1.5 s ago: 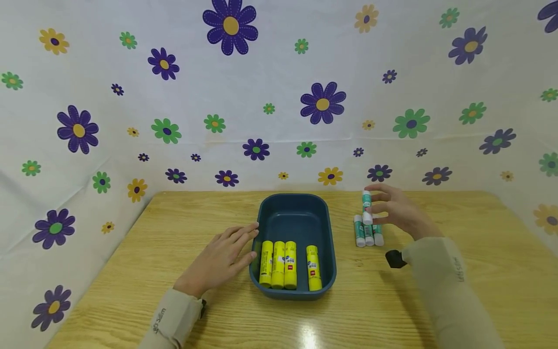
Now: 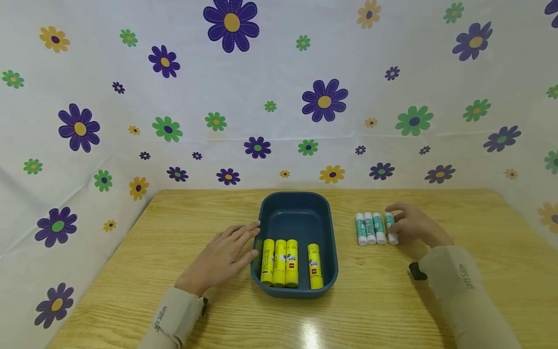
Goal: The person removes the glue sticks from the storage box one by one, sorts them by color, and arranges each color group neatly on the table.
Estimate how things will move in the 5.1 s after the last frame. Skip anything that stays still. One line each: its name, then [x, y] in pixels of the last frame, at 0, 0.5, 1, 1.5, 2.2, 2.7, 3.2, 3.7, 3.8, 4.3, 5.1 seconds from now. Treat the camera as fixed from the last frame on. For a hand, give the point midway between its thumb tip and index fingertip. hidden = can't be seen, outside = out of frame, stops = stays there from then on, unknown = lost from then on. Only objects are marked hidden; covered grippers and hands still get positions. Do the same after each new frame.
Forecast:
yellow glue stick: [315, 266] [315, 266] [315, 266] [315, 266] [315, 266] [315, 266] [306, 267] [305, 267] [304, 267] [302, 267] [299, 262]
right hand: [387, 220] [390, 201] [360, 192] [339, 197] [318, 207] [303, 222] [296, 235] [297, 236] [297, 238] [295, 254] [291, 246]

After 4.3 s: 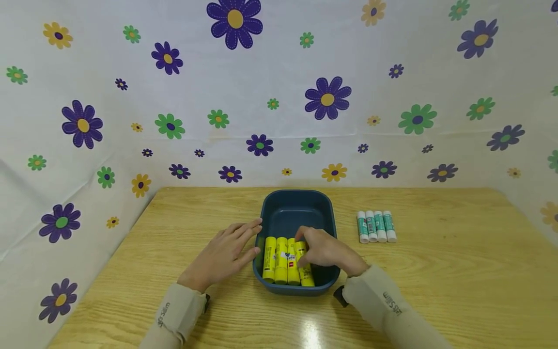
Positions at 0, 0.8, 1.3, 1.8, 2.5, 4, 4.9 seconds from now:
yellow glue stick: [304, 265] [301, 259] [311, 239] [326, 232] [349, 234] [377, 269] [376, 269]
right hand: [297, 252] [293, 243] [307, 221] [323, 213] [346, 215] [369, 250] [368, 250]

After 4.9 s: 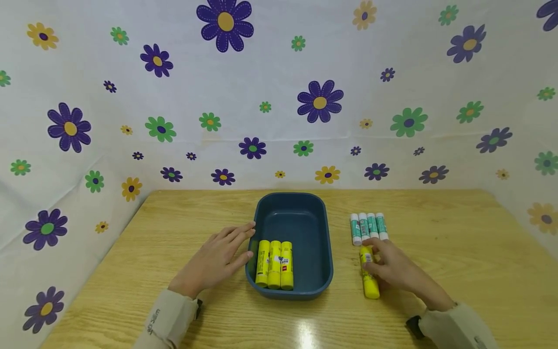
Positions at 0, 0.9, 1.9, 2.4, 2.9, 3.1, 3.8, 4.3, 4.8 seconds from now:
right hand: [360, 252] [359, 254] [357, 258] [357, 256] [357, 255] [357, 253] [330, 218] [306, 228] [293, 240]

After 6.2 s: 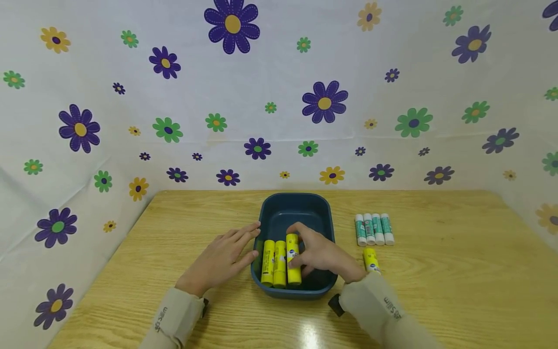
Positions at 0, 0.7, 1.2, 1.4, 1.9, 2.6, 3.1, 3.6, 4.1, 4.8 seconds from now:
yellow glue stick: [294, 259] [312, 240] [331, 238] [340, 238] [358, 242] [384, 253] [394, 262] [394, 271] [391, 274] [388, 273]
right hand: [289, 247] [306, 227] [324, 224] [331, 224] [350, 229] [375, 238] [385, 246] [383, 255] [380, 258] [378, 257]

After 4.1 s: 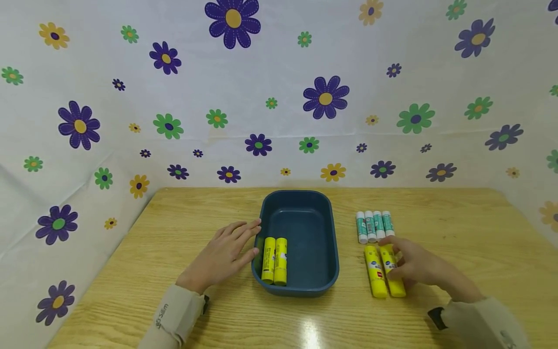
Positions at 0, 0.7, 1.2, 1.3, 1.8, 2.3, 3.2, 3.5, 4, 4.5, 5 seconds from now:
yellow glue stick: [392, 270] [388, 266] [385, 264] [384, 264] [371, 262] stops
yellow glue stick: [281, 261] [281, 261] [281, 261] [281, 261] [281, 261] [281, 261] [281, 261] [281, 261] [280, 260] [279, 260] [303, 244]
right hand: [382, 255] [379, 255] [380, 254] [380, 252] [372, 236] [343, 217] [300, 230] [292, 241] [283, 248] [279, 251] [303, 233]

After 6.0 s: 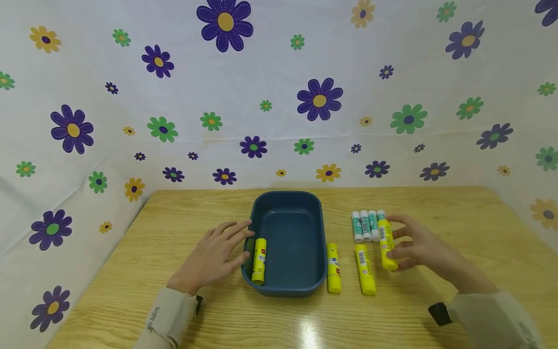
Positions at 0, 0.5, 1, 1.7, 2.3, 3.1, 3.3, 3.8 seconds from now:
yellow glue stick: [388, 245] [391, 260] [387, 266] [396, 267] stops
right hand: [385, 233] [386, 248] [382, 254] [392, 232] [362, 207] [282, 209] [271, 217] [264, 230]

